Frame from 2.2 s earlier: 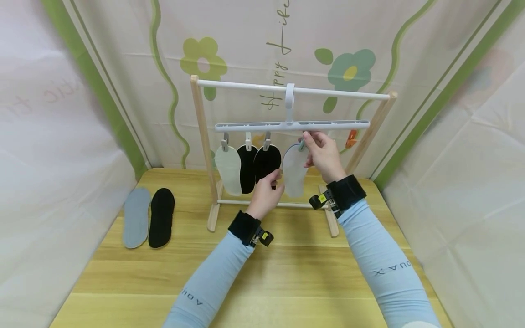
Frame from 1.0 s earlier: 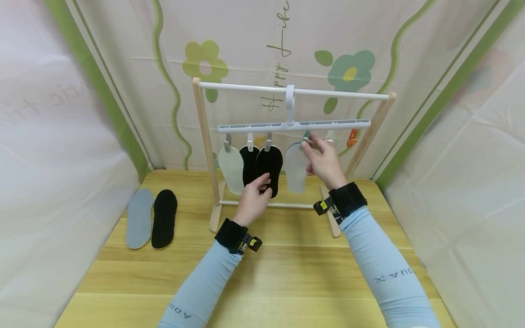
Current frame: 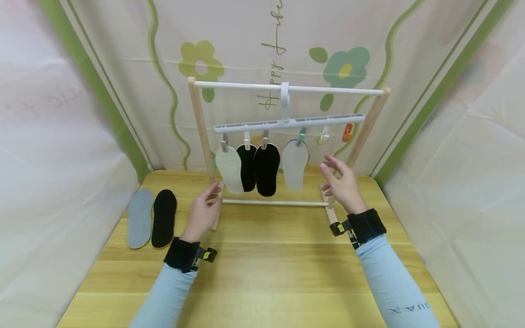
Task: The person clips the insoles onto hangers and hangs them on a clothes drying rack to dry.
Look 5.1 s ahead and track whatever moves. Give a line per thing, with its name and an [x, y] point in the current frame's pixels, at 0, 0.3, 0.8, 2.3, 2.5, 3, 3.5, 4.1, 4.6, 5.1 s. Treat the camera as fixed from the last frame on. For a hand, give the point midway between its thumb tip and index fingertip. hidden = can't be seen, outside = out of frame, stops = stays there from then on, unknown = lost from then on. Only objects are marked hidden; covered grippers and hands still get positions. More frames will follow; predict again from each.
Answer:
black insole: [164, 219] [164, 219] [164, 219] [164, 219] [164, 219] [169, 213] [169, 213] [169, 213] [172, 206] [180, 199]
left hand: [219, 191] [194, 196] [172, 206] [152, 204] [154, 200] [159, 195] [157, 199] [157, 198] [158, 185] [165, 182]
right hand: [325, 160] [332, 177] [336, 203] [334, 240] [335, 241] [339, 244] [342, 247] [345, 248] [345, 249] [348, 245]

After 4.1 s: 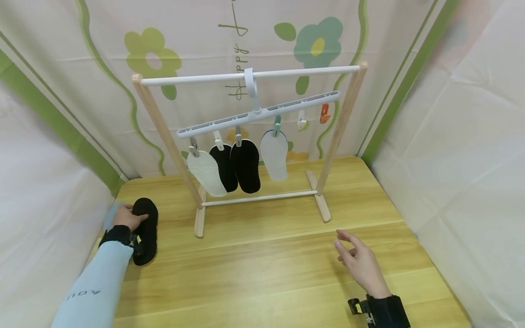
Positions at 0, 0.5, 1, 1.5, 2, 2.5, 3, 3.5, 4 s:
black insole: [145, 231] [144, 225] [143, 223] [150, 227] [181, 228] [201, 223] [215, 219] [223, 218] [223, 217]
left hand: [134, 213] [131, 200] [135, 199] [151, 203] [187, 205] [212, 200] [230, 197] [237, 199] [238, 201]
right hand: [338, 238] [338, 239] [341, 234] [342, 222] [338, 205] [332, 174] [317, 139] [305, 116] [299, 111]

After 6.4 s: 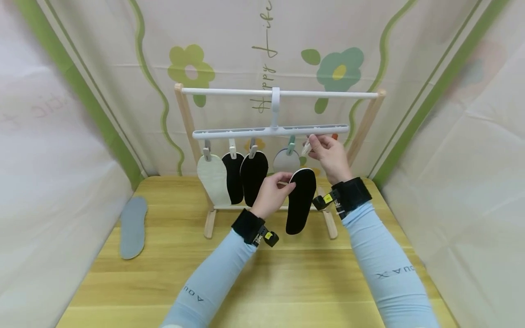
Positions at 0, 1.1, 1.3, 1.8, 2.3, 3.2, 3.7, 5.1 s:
black insole: [300, 200] [306, 193] [306, 192] [307, 189] [308, 188] [310, 188] [309, 186] [308, 178]
left hand: [296, 181] [303, 174] [302, 173] [303, 170] [304, 168] [304, 167] [302, 167] [298, 174]

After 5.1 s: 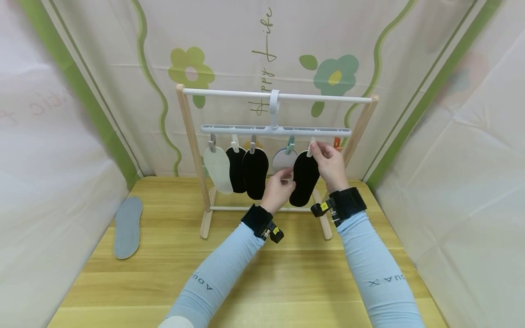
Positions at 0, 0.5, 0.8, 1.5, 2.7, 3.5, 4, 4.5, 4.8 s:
left hand: [295, 175] [292, 178] [289, 181] [280, 187] [217, 198] [154, 223] [138, 232] [129, 221] [126, 207]
right hand: [312, 142] [315, 146] [318, 148] [323, 151] [344, 186] [345, 222] [347, 244] [346, 262] [346, 266]

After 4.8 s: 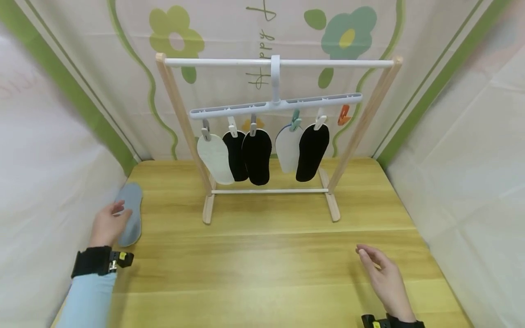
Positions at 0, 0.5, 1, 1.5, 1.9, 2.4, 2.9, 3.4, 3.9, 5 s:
gray-blue insole: [132, 212] [132, 212] [133, 210] [134, 207] [134, 201] [155, 205] [197, 213] [239, 223] [261, 223] [286, 200]
right hand: [362, 250] [362, 252] [362, 254] [359, 253] [359, 250] [358, 249] [359, 248] [359, 245] [362, 234] [360, 123]

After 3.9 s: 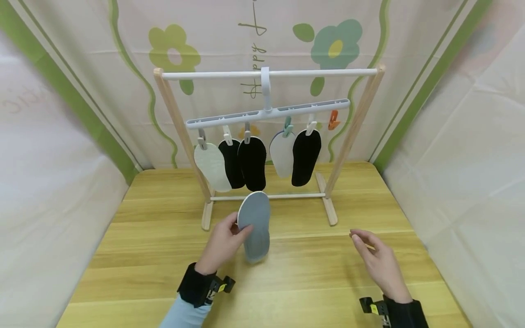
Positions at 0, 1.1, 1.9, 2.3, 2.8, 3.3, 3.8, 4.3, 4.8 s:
gray-blue insole: [256, 226] [279, 203] [282, 204] [285, 203] [305, 194] [321, 187] [322, 178] stops
left hand: [251, 224] [274, 202] [278, 204] [282, 202] [301, 193] [316, 186] [318, 176] [318, 174] [319, 172]
right hand: [356, 235] [348, 127] [333, 114] [332, 119] stops

